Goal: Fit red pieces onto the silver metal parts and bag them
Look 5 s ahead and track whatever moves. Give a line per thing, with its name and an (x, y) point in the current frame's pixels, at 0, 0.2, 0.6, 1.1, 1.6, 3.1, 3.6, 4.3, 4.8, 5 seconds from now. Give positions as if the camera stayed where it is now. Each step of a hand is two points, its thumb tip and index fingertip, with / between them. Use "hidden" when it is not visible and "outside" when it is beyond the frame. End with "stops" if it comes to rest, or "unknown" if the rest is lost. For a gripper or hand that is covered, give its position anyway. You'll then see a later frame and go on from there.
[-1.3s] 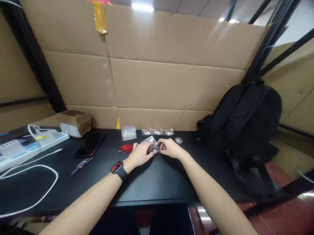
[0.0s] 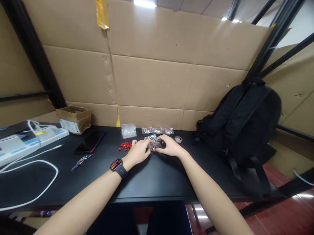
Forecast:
clear bag with silver parts: (154, 144) (153, 143) (155, 137) (154, 141) (153, 140) (155, 143) (154, 141) (152, 140) (153, 142) (151, 142)
left hand: (150, 149)/(153, 145) (151, 151)/(152, 145) (152, 154)/(155, 151) (152, 155)/(156, 153) (152, 156)/(158, 155) (149, 151)/(153, 144) (149, 152)/(153, 145) (152, 151)/(153, 146) (148, 151)/(153, 140) (152, 152)/(152, 142)
right hand: (157, 151)/(157, 143) (155, 151)/(154, 144) (155, 147)/(157, 145) (157, 145)/(157, 143) (152, 144)/(155, 138) (157, 145)/(155, 139) (153, 144)/(154, 137) (157, 140)/(157, 135) (162, 144)/(157, 139) (157, 144)/(155, 144)

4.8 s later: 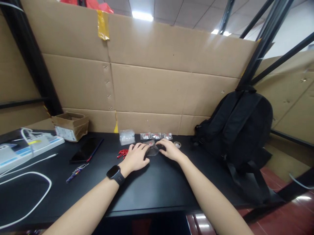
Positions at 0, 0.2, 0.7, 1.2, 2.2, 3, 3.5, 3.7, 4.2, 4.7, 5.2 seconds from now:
clear bag with silver parts: (153, 148) (150, 149) (152, 145) (152, 150) (150, 146) (177, 134) (174, 136) stops
left hand: (147, 157)/(152, 146) (151, 158)/(151, 148) (147, 148)/(148, 150) (146, 150)/(148, 144) (149, 147)/(148, 149) (144, 145)/(145, 147) (130, 140)/(131, 140) (121, 139)/(122, 138) (129, 151)/(129, 148) (127, 156)/(127, 155) (126, 155)/(126, 157)
right hand: (161, 150)/(156, 145) (156, 149)/(154, 150) (158, 145)/(158, 147) (158, 149)/(155, 144) (154, 150)/(153, 149) (178, 137)/(178, 134) (177, 137)/(180, 134) (179, 136)/(181, 134) (175, 147)/(174, 141) (177, 147)/(174, 141) (174, 144)/(173, 137)

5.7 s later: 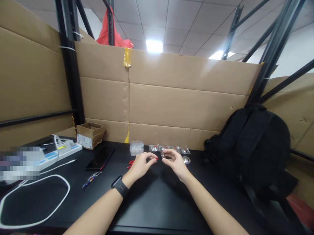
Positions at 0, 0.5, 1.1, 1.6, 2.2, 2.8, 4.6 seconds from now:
silver metal disc: (164, 154) (160, 159) (160, 160) (161, 160) (160, 160) (159, 160) (163, 175)
small red piece: (157, 159) (158, 159) (159, 160) (159, 161) hidden hidden (163, 172)
left hand: (157, 160)/(158, 159) (160, 161)/(159, 161) (159, 162)/(159, 160) (158, 161)/(159, 161) (158, 161)/(159, 161) (160, 160)/(161, 162) (161, 172)/(162, 174)
right hand: (163, 160)/(164, 153) (159, 165)/(160, 154) (160, 167)/(161, 154) (160, 168)/(161, 155) (159, 167)/(161, 157) (160, 168)/(161, 160) (164, 169)/(164, 170)

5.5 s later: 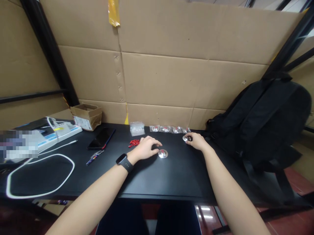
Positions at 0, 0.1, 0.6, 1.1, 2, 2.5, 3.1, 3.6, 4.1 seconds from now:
silver metal disc: (186, 138) (187, 138) (186, 135) (176, 133) (162, 135) stops
small red piece: hidden hidden hidden (139, 142) (159, 137) (158, 138) (157, 138) (157, 138) hidden
left hand: (158, 148)/(161, 145) (147, 140)/(151, 138) (134, 146)/(135, 143) (138, 143)/(138, 143) (160, 141)/(159, 136) (160, 139)/(160, 138) stops
right hand: (188, 142)/(185, 137) (188, 141)/(185, 137) (185, 139)/(183, 134) (175, 138)/(175, 134) (162, 141)/(162, 134) (161, 143)/(161, 135) (161, 145)/(161, 135) (160, 145)/(160, 135) (160, 144)/(162, 137)

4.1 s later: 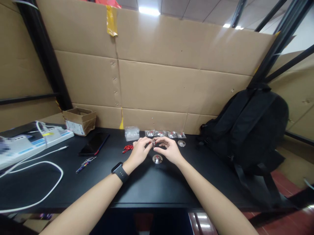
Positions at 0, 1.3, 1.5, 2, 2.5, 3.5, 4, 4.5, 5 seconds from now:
silver metal disc: (155, 142) (154, 144) (154, 142) (156, 142) (156, 149) (170, 151) stops
small red piece: hidden hidden (153, 142) (156, 141) (157, 145) (171, 150) stops
clear empty zip bag: (132, 133) (132, 133) (132, 133) (132, 133) (132, 133) (132, 133) (133, 133) (131, 129) (149, 135)
left hand: (153, 143)/(154, 145) (153, 145)/(154, 145) (153, 143)/(153, 144) (155, 144)/(155, 145) (155, 142)/(157, 140) (136, 143)/(138, 143) (131, 138)/(133, 138) (127, 132)/(127, 128) (147, 140)/(150, 141)
right hand: (155, 150)/(156, 143) (154, 150)/(156, 142) (155, 147)/(155, 143) (156, 143)/(156, 145) (159, 145)/(157, 146) (173, 147)/(173, 149) (172, 148)/(172, 150) stops

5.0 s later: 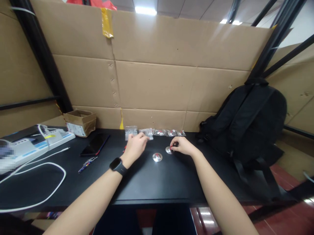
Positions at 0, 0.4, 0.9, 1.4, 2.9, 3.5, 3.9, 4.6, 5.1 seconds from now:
silver metal disc: (158, 157) (158, 157) (157, 158) (155, 143) hidden hidden hidden hidden hidden
silver metal disc: (169, 150) (169, 150) (170, 152) (161, 143) (177, 132) (176, 132) (174, 132) (172, 135) (154, 155)
small red piece: (158, 156) (158, 156) (157, 156) (152, 142) hidden hidden hidden hidden hidden
small red piece: (170, 148) (170, 148) (171, 150) (163, 141) (178, 132) (178, 134) (177, 134) (175, 136) hidden
clear empty zip bag: (147, 134) (154, 144) (154, 144) (154, 144) (154, 145) (154, 143) (150, 139) (163, 153) (156, 140)
left hand: (147, 139)/(149, 140) (153, 151)/(157, 142) (158, 155)/(157, 158) (152, 141)/(152, 144) (147, 147)/(152, 143) (151, 143)/(152, 143) (144, 136)/(143, 135) (160, 154)/(161, 147) (150, 138)/(152, 134)
right hand: (172, 148)/(171, 147) (171, 150)/(170, 149) (172, 150)/(171, 150) (164, 141)/(164, 142) (173, 133)/(175, 125) (172, 135)/(173, 126) (171, 136)/(172, 127) (170, 140)/(169, 130) (156, 162)/(150, 155)

